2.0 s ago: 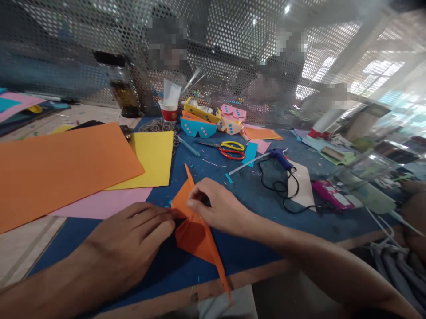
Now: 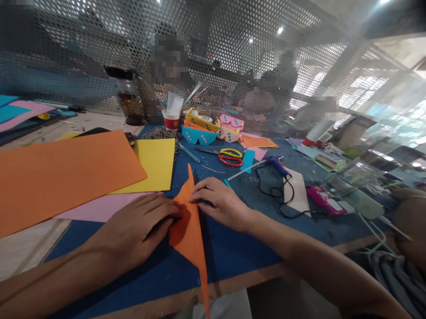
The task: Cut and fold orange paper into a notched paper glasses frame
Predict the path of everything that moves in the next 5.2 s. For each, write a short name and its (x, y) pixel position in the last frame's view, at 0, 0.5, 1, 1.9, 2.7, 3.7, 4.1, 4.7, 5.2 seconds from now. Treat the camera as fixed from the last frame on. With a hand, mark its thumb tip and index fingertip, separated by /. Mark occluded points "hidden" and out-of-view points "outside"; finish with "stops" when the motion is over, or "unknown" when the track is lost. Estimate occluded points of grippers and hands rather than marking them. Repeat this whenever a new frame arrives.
folded orange paper glasses frame: (190, 220) (178, 187) (187, 187) (185, 186) (184, 186) (183, 186) (183, 187) (171, 195) (194, 206)
left hand: (172, 216)/(181, 215) (154, 193)/(173, 189) (169, 193)/(169, 194) (169, 193)/(163, 193) (173, 197)/(170, 191) (177, 200)/(175, 188) (176, 200)/(174, 189) (174, 199)/(172, 197) (166, 207)/(180, 200)
right hand: (197, 200)/(187, 205) (202, 186)/(192, 183) (206, 182)/(198, 184) (210, 180)/(203, 182) (209, 182)/(201, 184) (208, 185)/(201, 184) (208, 184)/(201, 184) (207, 183)/(199, 186) (213, 181)/(206, 185)

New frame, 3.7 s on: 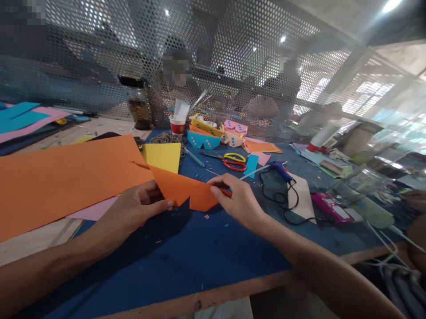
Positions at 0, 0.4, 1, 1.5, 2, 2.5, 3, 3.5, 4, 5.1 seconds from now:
folded orange paper glasses frame: (188, 190) (188, 190) (176, 198) (199, 209) (203, 220) (201, 225) (200, 229) (200, 231) (200, 234) (200, 235)
left hand: (183, 203)/(180, 191) (182, 203)/(179, 192) (179, 202)/(177, 200) (172, 210)/(185, 203) (181, 212)/(189, 212) (184, 220)/(185, 227) (183, 220)/(182, 229) (184, 221)/(182, 227) (183, 215)/(183, 225) (178, 221)/(178, 226)
right hand: (213, 189)/(206, 187) (213, 188)/(206, 188) (211, 187)/(204, 189) (217, 185)/(210, 188) (207, 194)/(202, 193) (205, 200)/(193, 200) (202, 201)/(193, 202) (187, 222)/(193, 222) (184, 229)/(191, 226) (187, 223)/(193, 225)

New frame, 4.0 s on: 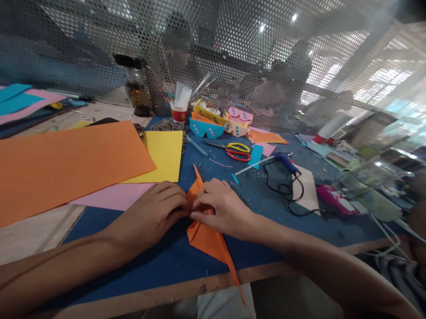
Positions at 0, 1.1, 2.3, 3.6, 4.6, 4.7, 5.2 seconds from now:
folded orange paper glasses frame: (204, 222) (204, 223) (203, 224) (203, 224) (204, 218) (204, 218) (204, 213)
left hand: (187, 204)/(186, 213) (181, 209)/(182, 215) (183, 209)/(183, 210) (167, 217)/(181, 226) (166, 209)/(189, 211) (168, 208)/(189, 210) (176, 202)/(190, 203)
right hand: (187, 217)/(194, 215) (191, 211)/(197, 214) (191, 211)/(197, 213) (198, 214)/(195, 223) (209, 190)/(196, 192) (211, 190)/(195, 192) (213, 188)/(194, 187)

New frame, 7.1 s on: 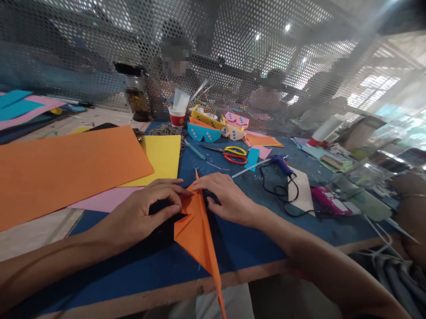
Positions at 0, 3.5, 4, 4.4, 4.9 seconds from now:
folded orange paper glasses frame: (195, 218) (189, 192) (203, 210) (203, 211) (200, 215)
left hand: (184, 206)/(179, 210) (170, 186)/(173, 180) (180, 203)/(188, 202) (183, 206)/(188, 207) (186, 204)/(184, 211)
right hand: (212, 196)/(189, 192) (215, 184)/(206, 185) (219, 190)/(206, 199) (216, 191)/(201, 200) (213, 195)/(198, 206)

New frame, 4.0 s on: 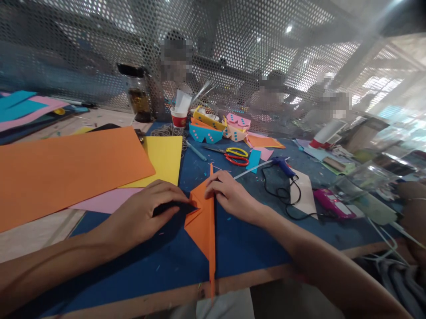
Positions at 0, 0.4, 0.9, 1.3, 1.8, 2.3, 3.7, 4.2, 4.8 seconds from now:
folded orange paper glasses frame: (204, 212) (204, 213) (202, 217) (201, 217) (201, 217) (201, 218) stops
left hand: (181, 204)/(190, 204) (185, 208)/(189, 208) (187, 206)/(186, 213) (188, 207)/(183, 211) (188, 206)/(185, 211) (187, 205)/(183, 210) (189, 205)/(183, 208) (187, 204)/(183, 206) (173, 211)/(183, 218)
right hand: (220, 192)/(207, 200) (217, 193)/(202, 202) (215, 197)/(199, 207) (215, 198)/(199, 208) (215, 198)/(200, 208) (214, 197)/(200, 207) (204, 204)/(188, 218) (205, 205)/(193, 221) (205, 206)/(193, 220)

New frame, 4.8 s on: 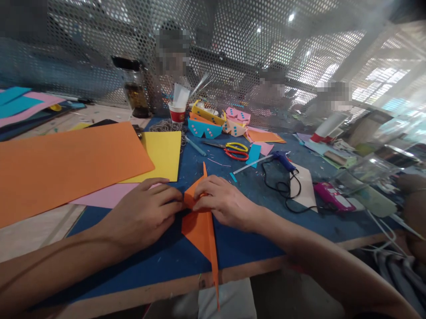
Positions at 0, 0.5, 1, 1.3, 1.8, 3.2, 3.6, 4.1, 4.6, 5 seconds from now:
folded orange paper glasses frame: (201, 214) (201, 212) (201, 213) (201, 212) (199, 211) (199, 211) (191, 190) (183, 174) (186, 178) (185, 178)
left hand: (173, 206)/(183, 212) (169, 213)/(191, 212) (164, 213)/(191, 212) (164, 200)/(191, 201) (175, 197)/(188, 199) (181, 201)/(189, 207) (176, 182)/(175, 189) (183, 194)/(181, 192) (187, 198)/(190, 190) (187, 199)/(188, 193)
right hand: (205, 200)/(193, 213) (212, 185)/(200, 193) (211, 188)/(201, 194) (211, 189)/(198, 194) (209, 187)/(199, 193) (213, 188)/(200, 191) (207, 182)/(196, 176) (212, 173)/(200, 172) stops

